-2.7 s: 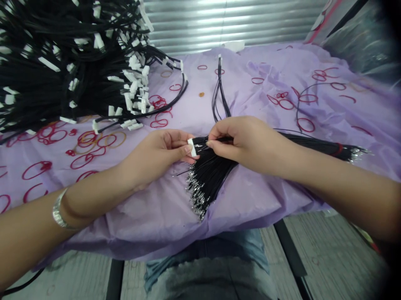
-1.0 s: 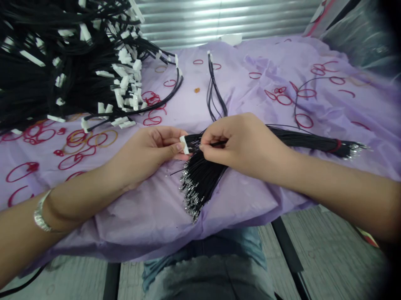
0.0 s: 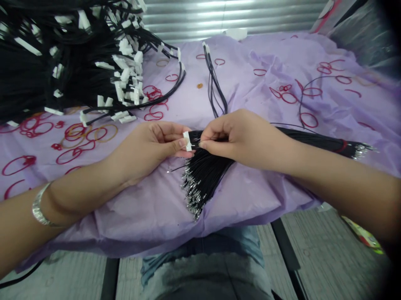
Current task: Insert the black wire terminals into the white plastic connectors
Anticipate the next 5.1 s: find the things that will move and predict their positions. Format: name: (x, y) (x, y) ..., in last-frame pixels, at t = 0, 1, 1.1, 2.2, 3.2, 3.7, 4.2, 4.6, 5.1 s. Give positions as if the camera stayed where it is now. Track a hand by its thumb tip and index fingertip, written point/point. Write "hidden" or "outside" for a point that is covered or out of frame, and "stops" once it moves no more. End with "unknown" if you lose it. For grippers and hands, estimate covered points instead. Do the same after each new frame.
black wire harness with white connectors: (190, 140) (190, 138) (190, 139) (186, 134) (188, 135) (189, 138) (202, 109) outside (333, 80)
left hand: (193, 143)/(197, 135) (196, 140)/(196, 134) (195, 141)/(195, 135) (192, 132)/(193, 128) (194, 136)/(199, 127) (195, 137)/(196, 129) (188, 91)/(193, 90) (234, 177)/(227, 140) (228, 178)/(229, 144)
right hand: (205, 145)/(205, 153) (203, 141)/(206, 149) (200, 142)/(203, 151) (200, 132)/(202, 138) (197, 132)/(200, 136) (193, 135)/(194, 139) (239, 104)/(224, 108) unknown

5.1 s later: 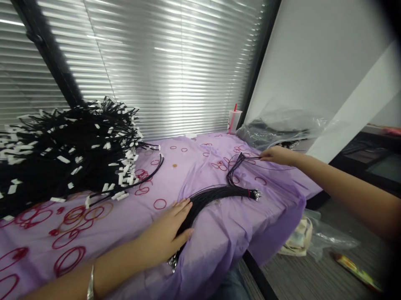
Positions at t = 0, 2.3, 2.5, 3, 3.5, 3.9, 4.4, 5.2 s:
black wire harness with white connectors: (134, 185) (141, 180) (154, 183) (170, 190) (173, 200) (171, 198) stops
left hand: (193, 228)/(194, 204) (110, 176)/(109, 178) (140, 180)/(139, 172) (171, 200)/(168, 196) (172, 206)/(172, 201) (170, 206)/(168, 200) (170, 206)/(169, 200) (167, 203)/(168, 198)
right hand: (260, 160)/(263, 160) (182, 208)/(177, 212) (177, 207)/(176, 214) (173, 208)/(170, 211) (175, 194)/(178, 197) (174, 194)/(179, 198) (174, 194)/(178, 198) (175, 197)/(178, 202)

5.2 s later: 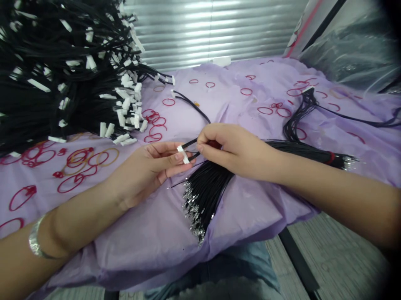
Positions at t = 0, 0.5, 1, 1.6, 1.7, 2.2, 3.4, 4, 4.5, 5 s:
black wire harness with white connectors: (189, 147) (187, 148) (186, 127) (184, 142) (184, 142) (185, 142) (184, 145) (184, 148) (189, 136) (190, 137)
left hand: (187, 155)/(187, 148) (189, 156)/(189, 148) (175, 141)/(174, 135) (183, 148)/(185, 141) (183, 149)/(185, 141) (182, 148)/(185, 141) (185, 151)/(186, 141) (186, 154)/(188, 144) (184, 148)/(182, 142) (185, 150)/(182, 145)
right hand: (200, 148)/(204, 156) (193, 147)/(195, 152) (194, 171)/(196, 171) (197, 144)/(198, 149) (198, 145)/(199, 149) (197, 146)/(200, 150) (191, 146)/(194, 153) (187, 148)/(188, 155) (186, 179)/(185, 172) (188, 170)/(184, 174)

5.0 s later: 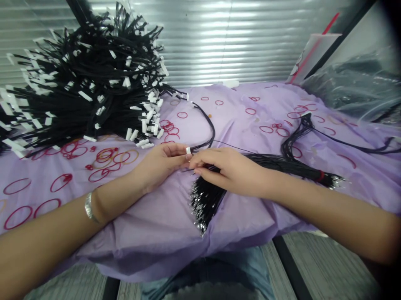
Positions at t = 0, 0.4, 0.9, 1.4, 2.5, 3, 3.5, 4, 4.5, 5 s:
black wire harness with white connectors: (200, 147) (194, 151) (194, 152) (195, 152) (195, 149) (195, 150) (197, 152) (195, 157) (198, 148) (196, 151)
left hand: (196, 156)/(193, 152) (195, 157)/(196, 152) (194, 158)/(193, 152) (197, 159)/(196, 154) (196, 155)/(194, 151) (196, 156)/(195, 152) (198, 158)/(200, 154) (200, 161)/(203, 159) (196, 155)/(195, 152) (197, 156)/(196, 153)
right hand: (198, 172)/(194, 175) (205, 150)/(208, 154) (200, 153)/(202, 155) (201, 152)/(207, 161) (211, 153)/(206, 154) (206, 156)/(206, 160) (206, 155)/(205, 160) (201, 155)/(202, 160) (215, 142)/(209, 140) (203, 157)/(205, 151)

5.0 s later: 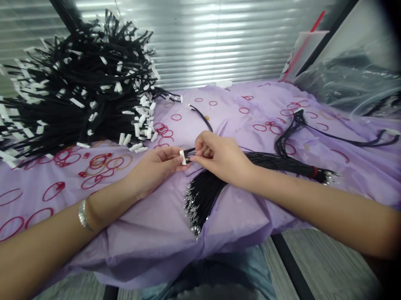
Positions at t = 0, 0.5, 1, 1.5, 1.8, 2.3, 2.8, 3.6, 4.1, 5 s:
right hand: (196, 159)/(198, 153) (197, 154)/(198, 151) (196, 169)/(194, 171) (194, 160)/(195, 163) (192, 160)/(195, 164) (191, 161)/(191, 163) (199, 166)/(197, 167) (199, 164)/(200, 169) (202, 162)/(202, 167) (202, 164)/(202, 168)

